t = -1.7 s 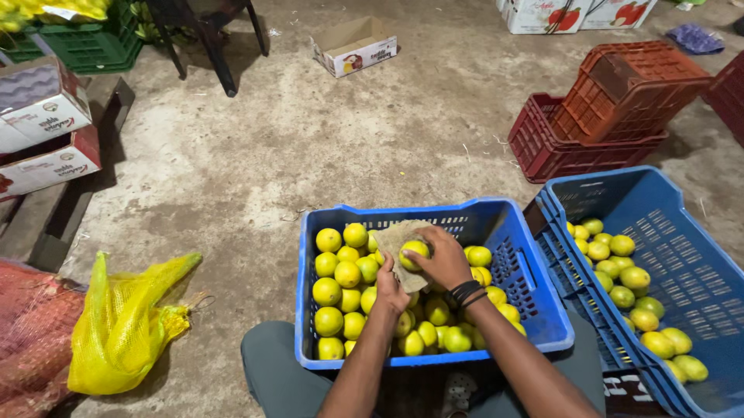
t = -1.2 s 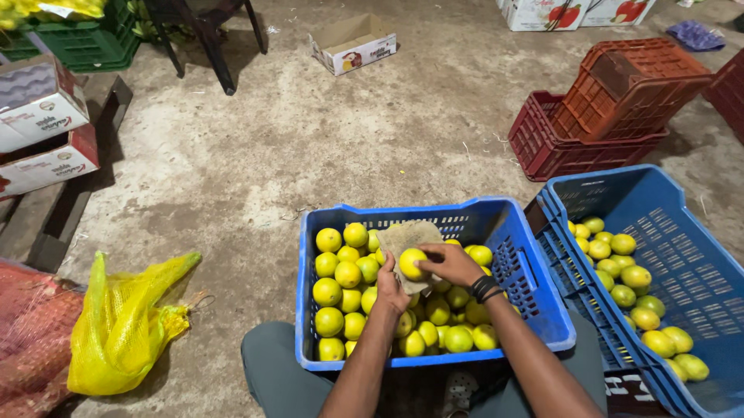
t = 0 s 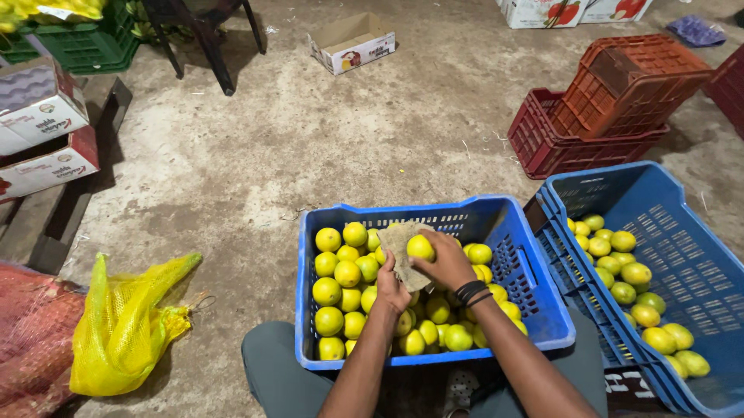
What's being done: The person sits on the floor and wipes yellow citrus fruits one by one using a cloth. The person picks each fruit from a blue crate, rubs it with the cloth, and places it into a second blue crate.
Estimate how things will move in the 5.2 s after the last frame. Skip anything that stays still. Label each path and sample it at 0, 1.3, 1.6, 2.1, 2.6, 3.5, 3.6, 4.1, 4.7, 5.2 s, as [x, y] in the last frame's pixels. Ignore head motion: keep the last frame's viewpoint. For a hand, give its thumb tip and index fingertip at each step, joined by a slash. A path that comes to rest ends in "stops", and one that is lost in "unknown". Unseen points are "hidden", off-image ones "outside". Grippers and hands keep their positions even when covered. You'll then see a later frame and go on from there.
yellow citrus fruit: [420, 248] [409, 257] [410, 246] [410, 245] [417, 257] [409, 264] [411, 263] [411, 252] [420, 236] [418, 241]
right hand: [410, 260]/[420, 230] [409, 271]/[410, 241] [409, 261]/[412, 233] [410, 251]/[414, 232] [410, 271]/[407, 238] [412, 278]/[405, 251] [410, 276]/[408, 245] [407, 267]/[409, 238] [415, 252]/[426, 223] [413, 253]/[422, 226]

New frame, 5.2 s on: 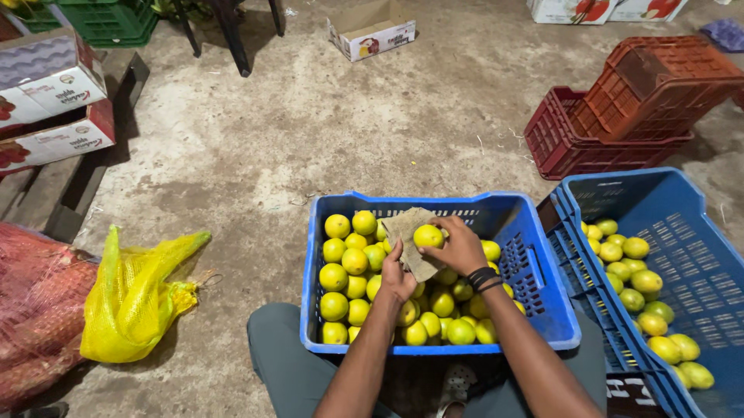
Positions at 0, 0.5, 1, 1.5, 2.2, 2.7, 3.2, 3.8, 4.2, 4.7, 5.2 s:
beige burlap cloth: [406, 237] [405, 240] [405, 241] [405, 240] [407, 240] [418, 245] [412, 246] [415, 242] [417, 240] [409, 242] [404, 243]
yellow citrus fruit: [428, 238] [426, 235] [424, 243] [425, 242] [423, 249] [487, 271] [486, 256] [475, 282] [445, 231] [430, 240] [423, 246]
right hand: [423, 249]/[433, 223] [420, 248]/[432, 221] [420, 257]/[425, 227] [425, 261]/[425, 227] [414, 264]/[426, 231] [486, 286]/[480, 253] [475, 264]/[484, 242] [469, 281]/[470, 273] [441, 250]/[451, 220] [426, 250]/[440, 228] [421, 258]/[431, 230]

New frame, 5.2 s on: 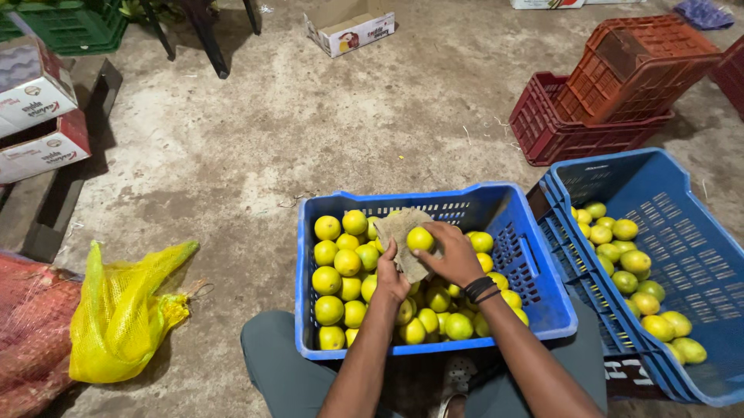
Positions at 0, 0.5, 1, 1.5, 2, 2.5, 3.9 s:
yellow citrus fruit: [420, 240] [431, 233] [426, 235] [426, 236] [427, 241] [419, 256] [424, 257]
right hand: [419, 253]/[427, 224] [422, 243]/[434, 221] [420, 246]/[429, 221] [428, 255]/[435, 227] [433, 248]/[440, 225] [431, 259]/[434, 237] [427, 262]/[431, 241]

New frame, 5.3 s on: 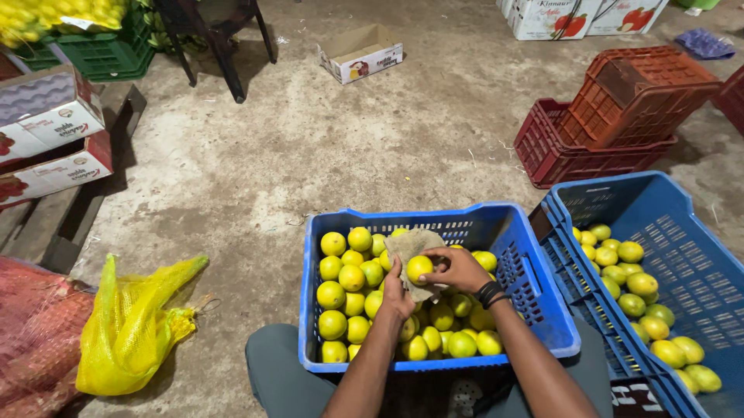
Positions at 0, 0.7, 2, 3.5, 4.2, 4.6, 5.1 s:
right hand: [425, 278]/[423, 254] [418, 290]/[418, 261] [424, 284]/[438, 256] [425, 280]/[434, 253] [419, 283]/[417, 256] [419, 267]/[423, 243] [414, 265]/[430, 244]

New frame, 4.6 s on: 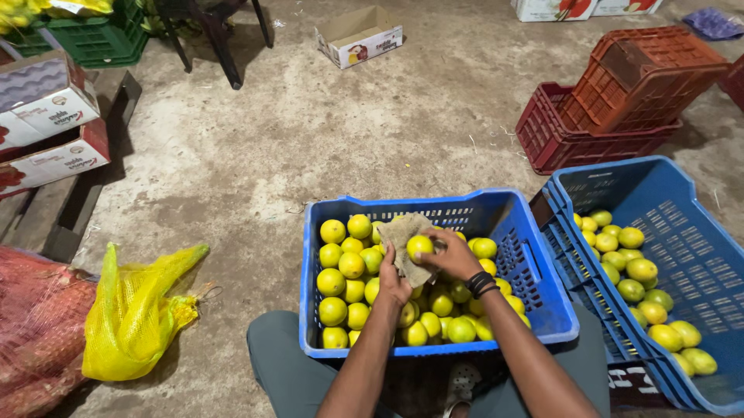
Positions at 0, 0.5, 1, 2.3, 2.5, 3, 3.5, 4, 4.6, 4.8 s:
yellow citrus fruit: [420, 248] [419, 246] [426, 238] [618, 220] stops
yellow-green citrus fruit: hidden hidden hidden hidden hidden [459, 224] [407, 260] [416, 257] [415, 244] [427, 234]
left hand: [388, 243]/[411, 236] [390, 243]/[411, 236] [392, 243]/[413, 237] [372, 246]/[390, 231] [371, 246]/[390, 231] [377, 245]/[397, 233] [379, 241]/[403, 236] [388, 244]/[409, 235] stops
right hand: [417, 255]/[421, 231] [412, 252]/[428, 231] [420, 254]/[428, 227] [433, 288]/[442, 279] [438, 289]/[442, 275] [457, 230]/[460, 210] [404, 269]/[401, 248] [415, 266]/[416, 242] [420, 247]/[424, 225] [422, 247]/[433, 219]

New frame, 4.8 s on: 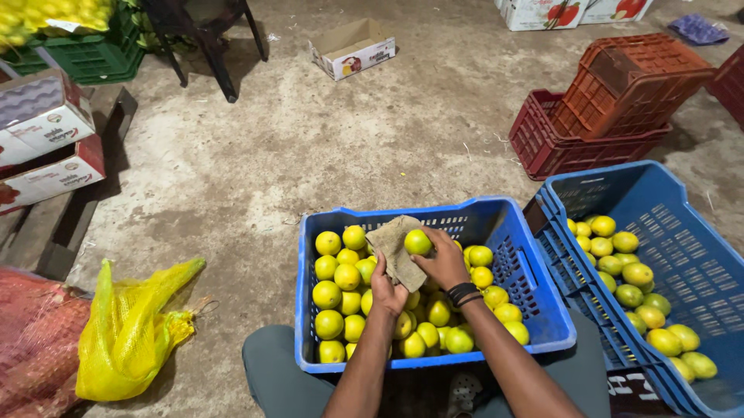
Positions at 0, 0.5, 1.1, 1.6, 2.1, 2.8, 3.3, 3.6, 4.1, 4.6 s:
yellow-green citrus fruit: [417, 243] [414, 245] [438, 220] [537, 210] [441, 223] [414, 253] [406, 251] [409, 246] stops
right hand: [413, 256]/[423, 228] [407, 262]/[415, 230] [428, 225]/[451, 213] [524, 202]/[550, 212] [432, 234]/[445, 212] [407, 267]/[415, 240] [406, 266]/[413, 238] [409, 255]/[416, 234] stops

